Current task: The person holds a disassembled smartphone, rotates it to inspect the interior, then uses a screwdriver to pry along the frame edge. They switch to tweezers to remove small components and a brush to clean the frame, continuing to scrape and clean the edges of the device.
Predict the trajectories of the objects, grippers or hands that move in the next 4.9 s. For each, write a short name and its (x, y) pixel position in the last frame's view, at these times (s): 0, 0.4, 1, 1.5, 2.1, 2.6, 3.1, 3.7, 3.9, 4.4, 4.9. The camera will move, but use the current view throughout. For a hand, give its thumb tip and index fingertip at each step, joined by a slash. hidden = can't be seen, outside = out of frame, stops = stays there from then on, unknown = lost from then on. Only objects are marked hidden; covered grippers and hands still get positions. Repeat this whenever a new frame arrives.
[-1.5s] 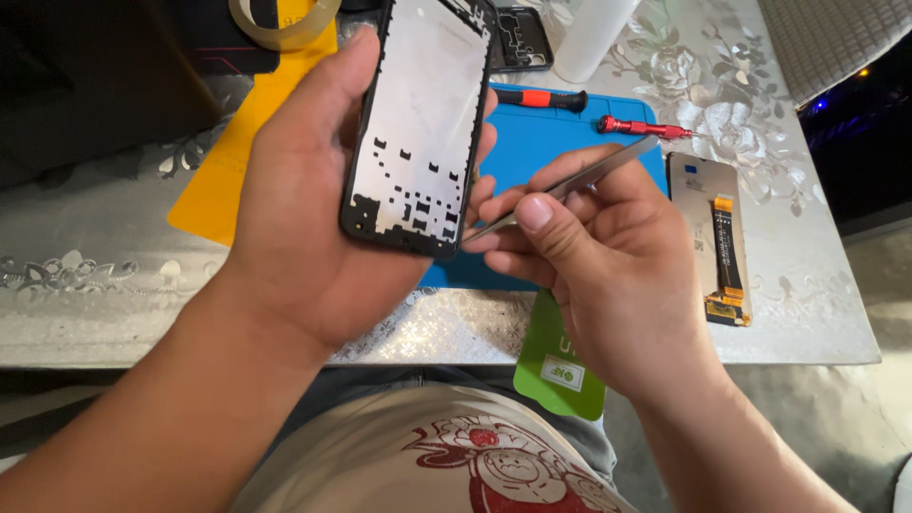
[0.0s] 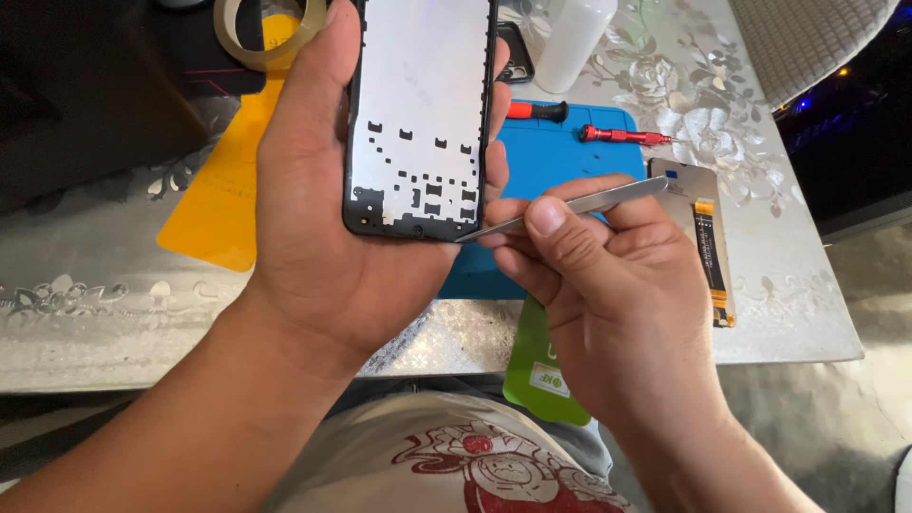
black phone chassis with silver inner plate: (423, 88) (437, 90) (443, 76) (443, 77) (430, 76) (438, 76) (442, 77) (448, 79) (446, 76) (440, 74) (438, 74)
left hand: (326, 13)/(443, 39) (346, 20)/(464, 55) (348, 4)/(475, 32) (351, 9)/(477, 25) (339, 16)/(459, 15) outside/(461, 39) (349, 3)/(463, 41) (355, 7)/(469, 45) (354, 0)/(467, 48) outside/(469, 31) (350, 3)/(469, 43)
right hand: (557, 205)/(536, 199) (559, 216)/(546, 207) (581, 222)/(585, 206) (575, 221)/(576, 218) (600, 203)/(581, 203) (570, 211)/(563, 211) (564, 212)/(549, 213) (561, 205)/(538, 209) (567, 207)/(546, 205) (574, 206)/(562, 200) (565, 213)/(558, 204)

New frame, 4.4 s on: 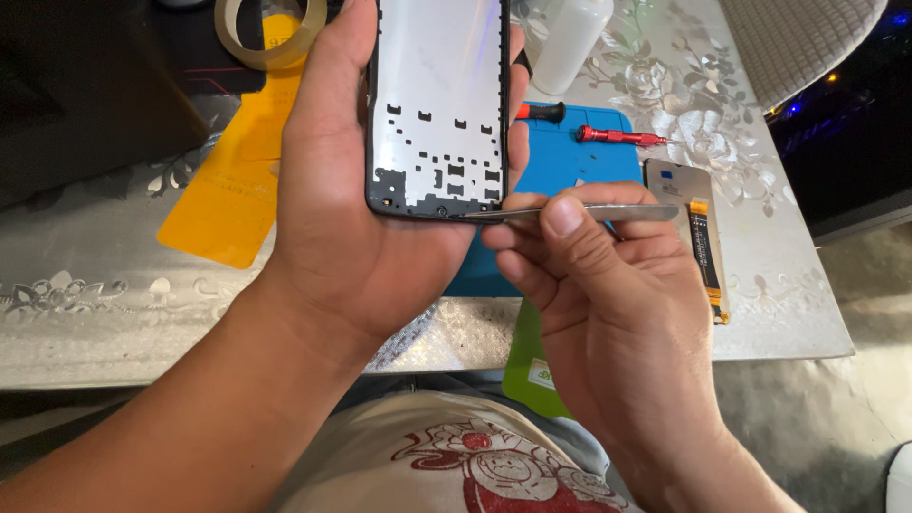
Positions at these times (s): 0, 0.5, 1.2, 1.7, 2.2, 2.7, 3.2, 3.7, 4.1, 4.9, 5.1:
left hand: outside/(469, 31) (351, 4)/(468, 44) (356, 0)/(468, 49) outside/(469, 43) outside/(466, 46) outside/(452, 38) outside/(455, 52) outside/(453, 41) (349, 11)/(459, 48) outside/(458, 50) (337, 0)/(450, 43)
right hand: (572, 206)/(560, 200) (564, 213)/(556, 204) (561, 218)/(560, 212) (580, 212)/(580, 199) (595, 206)/(576, 198) (581, 205)/(562, 202) (569, 208)/(550, 213) (566, 209)/(555, 218) (569, 209)/(550, 218) (571, 207)/(553, 216) (567, 213)/(558, 217)

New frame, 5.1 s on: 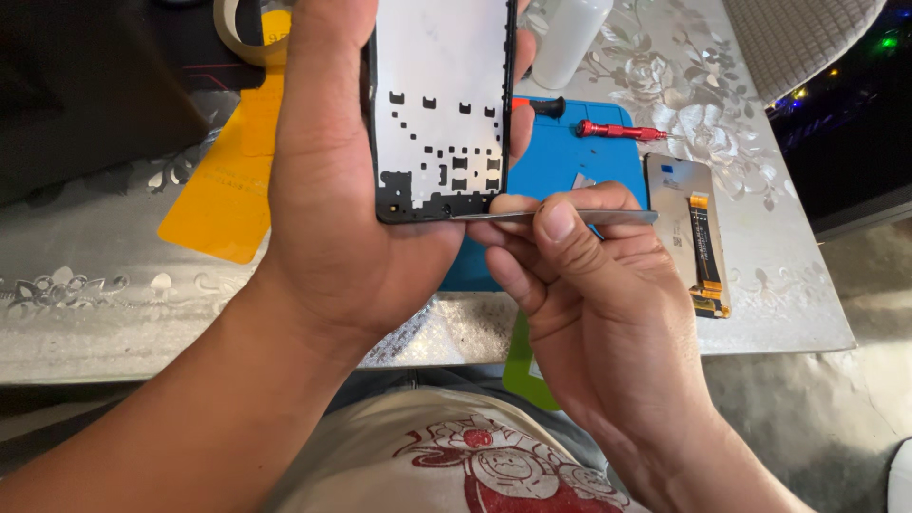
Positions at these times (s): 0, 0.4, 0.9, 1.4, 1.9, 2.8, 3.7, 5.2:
black phone chassis with silver inner plate: (445, 66) (436, 62) (434, 99) (472, 158) (431, 129) (447, 90) (450, 103) (427, 85)
metal tweezers: (556, 217) (567, 213) (614, 196) (627, 201) (642, 191) (594, 218) (567, 208) (571, 209)
left hand: outside/(444, 38) outside/(450, 38) (355, 18)/(469, 49) (413, 96)/(511, 126) (364, 62)/(467, 80) (377, 4)/(480, 35) (376, 2)/(485, 45) (329, 18)/(454, 56)
right hand: (564, 210)/(555, 214) (577, 211)/(568, 206) (616, 192)/(613, 184) (592, 190)/(608, 176) (620, 183)/(632, 171) (550, 222)/(580, 202) (545, 198)/(542, 196) (562, 205)/(561, 210)

